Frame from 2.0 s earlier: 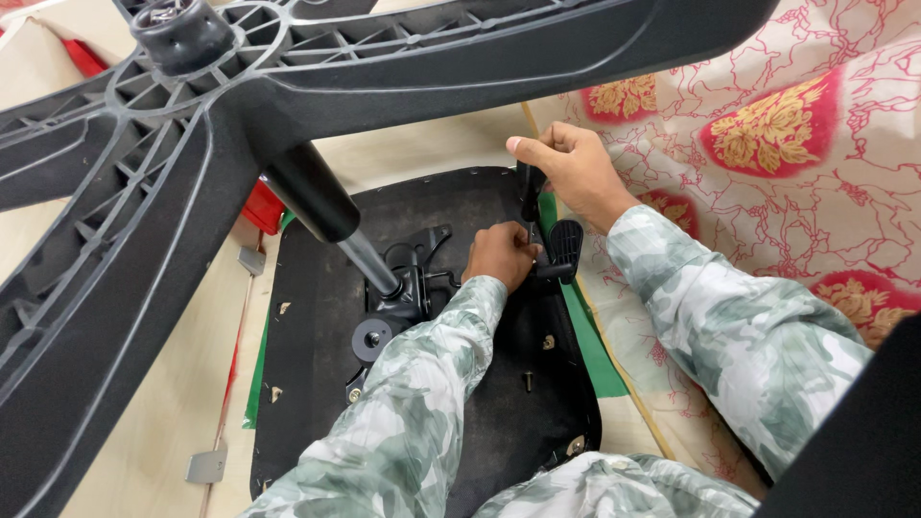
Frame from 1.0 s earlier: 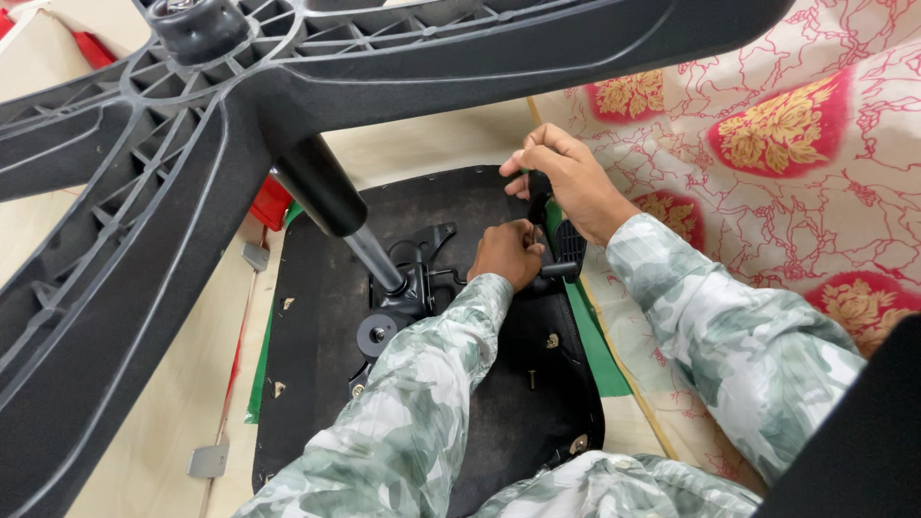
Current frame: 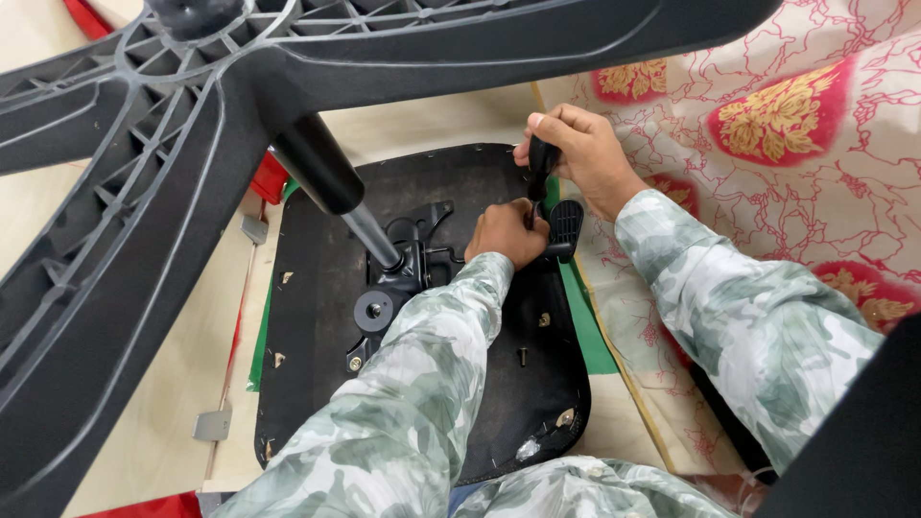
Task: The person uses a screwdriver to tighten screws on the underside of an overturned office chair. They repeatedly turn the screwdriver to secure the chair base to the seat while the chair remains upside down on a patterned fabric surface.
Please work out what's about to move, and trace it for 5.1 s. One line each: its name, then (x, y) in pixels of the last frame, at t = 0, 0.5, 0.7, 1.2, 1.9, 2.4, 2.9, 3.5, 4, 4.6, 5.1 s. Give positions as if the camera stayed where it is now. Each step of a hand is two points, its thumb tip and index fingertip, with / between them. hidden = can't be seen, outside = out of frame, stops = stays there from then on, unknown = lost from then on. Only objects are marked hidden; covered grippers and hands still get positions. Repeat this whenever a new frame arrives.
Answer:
right hand: (538, 117)/(532, 137) (541, 124)/(528, 140) (517, 125)/(520, 164) (525, 126)/(506, 157) (504, 150)/(518, 164) (526, 113)/(525, 156) (513, 148)/(507, 161) (526, 111)/(515, 145) (516, 134)/(534, 153) (515, 111)/(507, 154) (511, 136)/(505, 153)

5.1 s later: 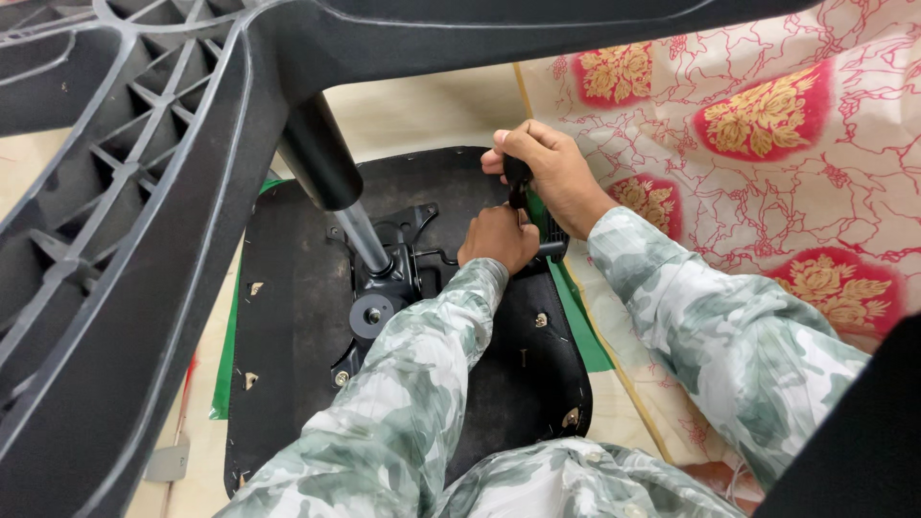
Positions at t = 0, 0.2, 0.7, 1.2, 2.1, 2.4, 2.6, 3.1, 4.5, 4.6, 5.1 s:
right hand: (509, 135)/(501, 152) (499, 138)/(502, 162) (494, 132)/(485, 162) (511, 143)/(500, 166) (532, 122)/(514, 145) (518, 124)/(516, 144) (504, 128)/(505, 146) (517, 124)/(499, 141) (524, 121)/(505, 141) (529, 119)/(507, 142) (524, 129)/(505, 152)

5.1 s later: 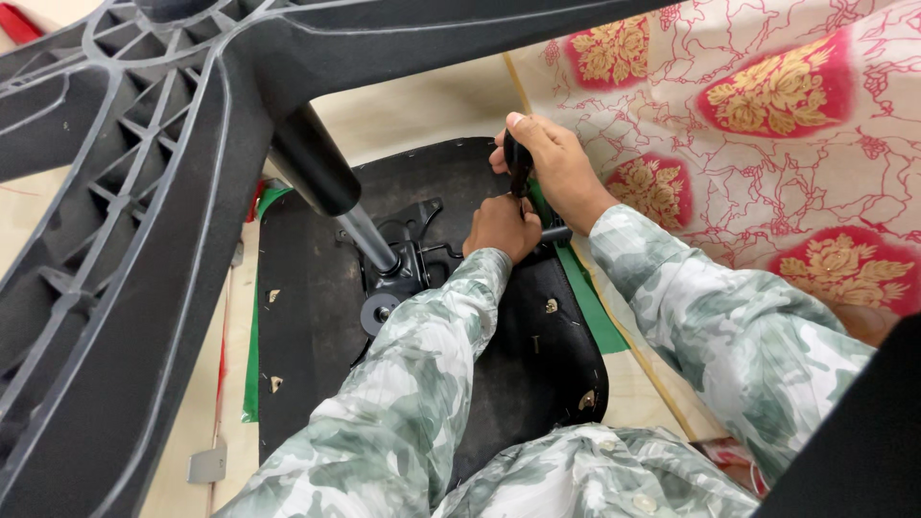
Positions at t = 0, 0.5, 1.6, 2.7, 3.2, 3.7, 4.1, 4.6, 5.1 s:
right hand: (517, 117)/(501, 141) (519, 119)/(503, 144) (531, 96)/(516, 135) (500, 97)/(503, 149) (516, 105)/(502, 131) (520, 125)/(521, 140) (521, 86)/(519, 139) (510, 105)/(510, 130) (522, 116)/(508, 128)

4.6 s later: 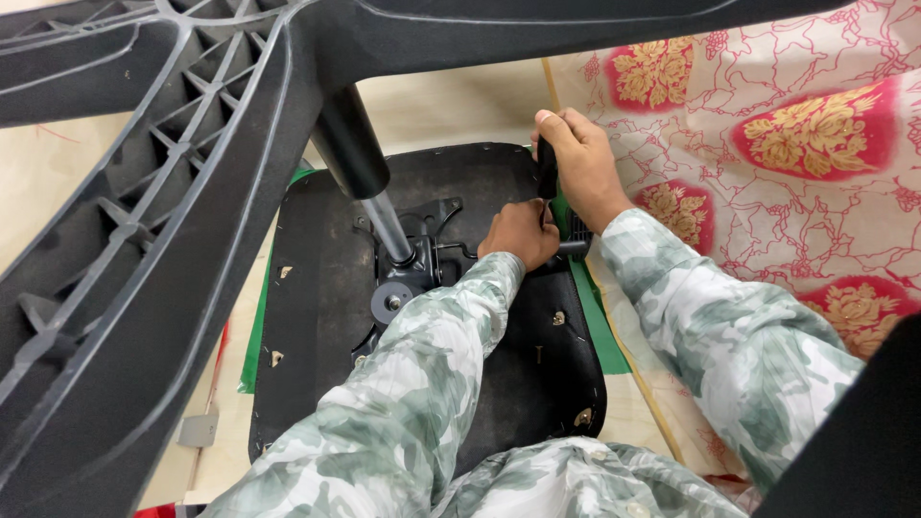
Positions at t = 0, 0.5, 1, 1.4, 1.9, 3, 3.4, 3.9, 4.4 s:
right hand: (541, 113)/(537, 138) (552, 124)/(536, 135) (568, 97)/(545, 130) (544, 124)/(564, 140) (579, 82)/(554, 126) (542, 102)/(543, 134) (548, 106)/(528, 129) (538, 112)/(533, 129) (538, 115)/(536, 118)

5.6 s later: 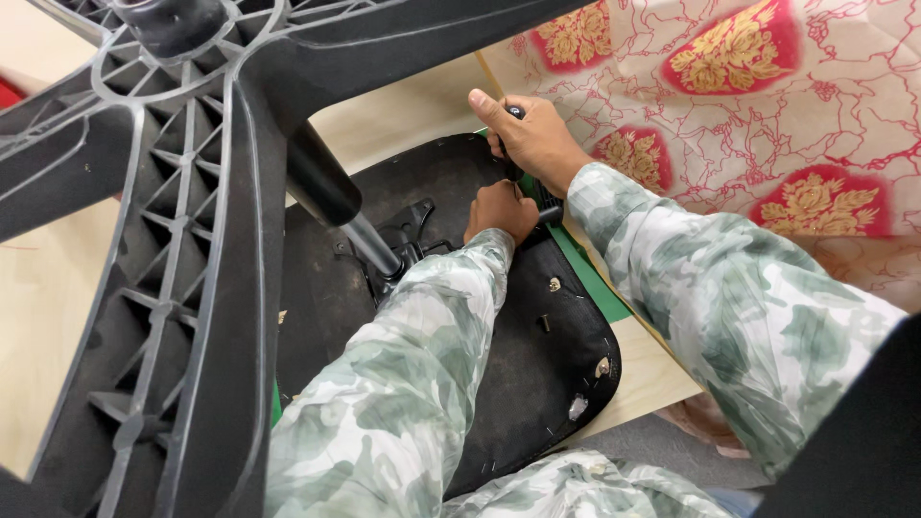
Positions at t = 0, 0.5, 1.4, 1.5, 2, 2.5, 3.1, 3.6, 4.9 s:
black-handled screwdriver: (512, 158) (502, 162) (513, 160) (510, 161) (503, 167) (498, 172) (504, 166) (503, 153) (507, 156)
right hand: (474, 94)/(492, 137) (489, 103)/(479, 131) (509, 99)/(499, 129) (503, 103)/(496, 133) (481, 111)/(482, 140) (467, 128)/(475, 153) (478, 113)/(471, 141) (480, 98)/(479, 120) (490, 99)/(500, 121)

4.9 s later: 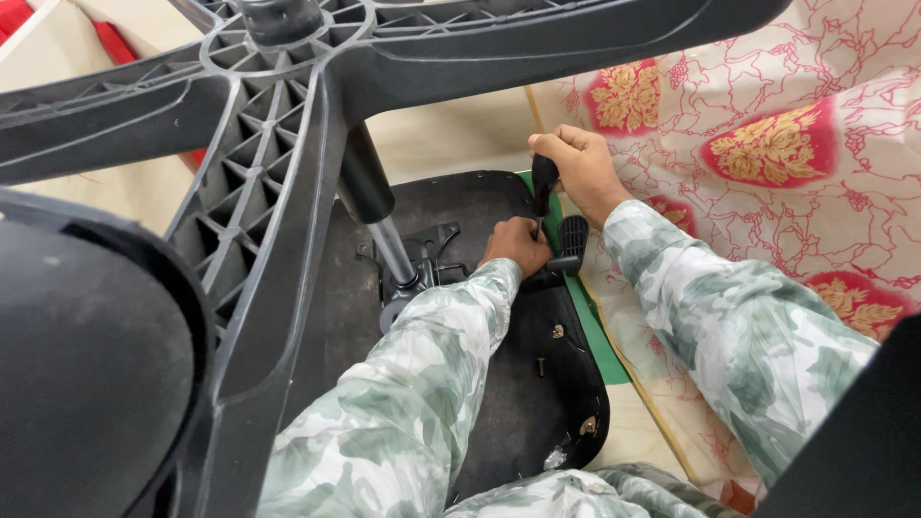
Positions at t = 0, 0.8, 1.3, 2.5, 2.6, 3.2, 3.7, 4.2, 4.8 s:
right hand: (537, 139)/(542, 159) (543, 123)/(528, 149) (526, 141)/(538, 159) (538, 137)/(530, 160) (536, 139)/(533, 160) (534, 124)/(530, 168) (520, 151)/(517, 168) (512, 151)/(520, 177) (528, 147)/(512, 169)

